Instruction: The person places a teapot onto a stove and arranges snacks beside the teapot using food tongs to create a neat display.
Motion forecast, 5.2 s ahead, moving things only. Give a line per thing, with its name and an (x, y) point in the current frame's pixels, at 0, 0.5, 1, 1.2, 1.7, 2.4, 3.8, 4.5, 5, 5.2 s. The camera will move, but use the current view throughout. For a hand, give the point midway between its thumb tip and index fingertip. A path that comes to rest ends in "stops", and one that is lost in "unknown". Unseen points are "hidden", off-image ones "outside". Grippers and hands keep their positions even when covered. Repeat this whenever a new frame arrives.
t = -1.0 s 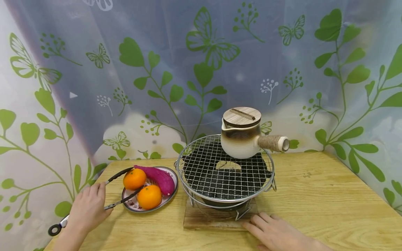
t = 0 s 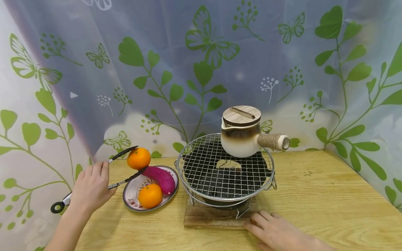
metal tongs with black tips: (112, 186) (120, 175) (128, 163) (134, 159) (148, 157) (160, 157) (175, 156) (176, 156) (173, 157) (171, 158)
orange: (139, 158) (148, 148) (158, 135) (164, 132) (180, 130) (191, 132) (203, 136) stops
left hand: (116, 172) (124, 162) (133, 150) (138, 147) (152, 143) (163, 144) (176, 144) (178, 143) (177, 144) (175, 146)

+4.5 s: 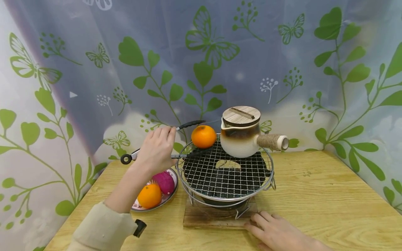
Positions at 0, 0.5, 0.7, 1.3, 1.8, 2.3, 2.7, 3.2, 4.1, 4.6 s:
metal tongs with black tips: (175, 156) (173, 157) (170, 158) (158, 160) (134, 163) (120, 179) (119, 194) (122, 208) (126, 219) (126, 217)
left hand: (178, 143) (176, 144) (175, 146) (161, 146) (137, 148) (125, 166) (124, 179) (127, 190) (130, 203) (128, 204)

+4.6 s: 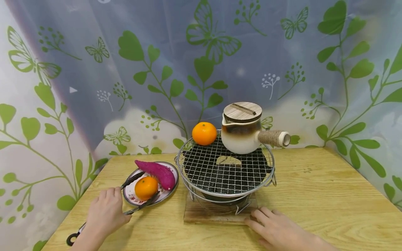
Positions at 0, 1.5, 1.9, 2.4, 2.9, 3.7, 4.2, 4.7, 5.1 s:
metal tongs with black tips: (127, 213) (131, 211) (126, 209) (118, 191) (123, 182) (137, 164) (148, 168) (157, 170) (158, 171)
orange: (146, 188) (146, 187) (143, 181) (139, 160) (144, 152) (166, 134) (179, 138) (189, 141) (191, 142)
left hand: (129, 200) (131, 202) (128, 198) (121, 178) (124, 169) (140, 151) (151, 153) (162, 155) (163, 156)

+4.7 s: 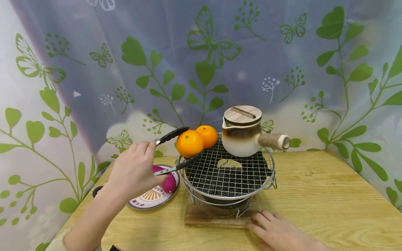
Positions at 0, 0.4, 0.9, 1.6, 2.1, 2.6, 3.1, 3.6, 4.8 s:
metal tongs with black tips: (158, 172) (160, 173) (165, 177) (177, 181) (189, 184) (201, 186) (213, 184) (219, 185) (217, 185)
orange: (190, 144) (192, 145) (198, 148) (215, 152) (230, 157) (243, 161) (253, 162) (257, 165) (257, 166)
left hand: (163, 158) (165, 158) (170, 161) (182, 165) (194, 166) (206, 168) (216, 167) (221, 169) (219, 169)

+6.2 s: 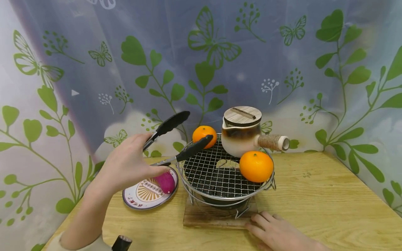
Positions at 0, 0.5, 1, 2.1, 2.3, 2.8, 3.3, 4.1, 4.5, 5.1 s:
metal tongs with black tips: (160, 163) (146, 158) (140, 169) (130, 188) (128, 187) (124, 189) (129, 188) (134, 190) (136, 186) (136, 186)
purple sweet potato: (165, 180) (165, 180) (165, 180) (165, 180) (165, 180) (165, 180) (165, 180) (159, 172) stops
left hand: (162, 149) (142, 148) (138, 162) (132, 175) (131, 174) (128, 175) (135, 173) (139, 176) (141, 174) (142, 174)

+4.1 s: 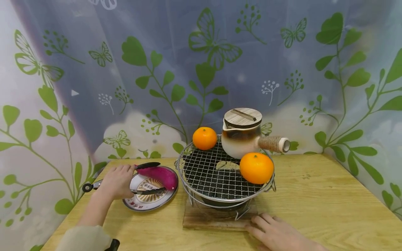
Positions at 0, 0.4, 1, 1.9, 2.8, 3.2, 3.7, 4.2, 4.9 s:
metal tongs with black tips: (133, 191) (136, 187) (136, 187) (132, 188) (124, 184) (124, 181) (117, 176) (124, 172) (143, 172)
purple sweet potato: (160, 174) (160, 172) (160, 172) (157, 169) (152, 163) (153, 158) (150, 149) (165, 143) (186, 147)
left hand: (138, 177) (141, 175) (141, 175) (139, 177) (127, 170) (127, 166) (122, 163) (129, 158) (146, 157)

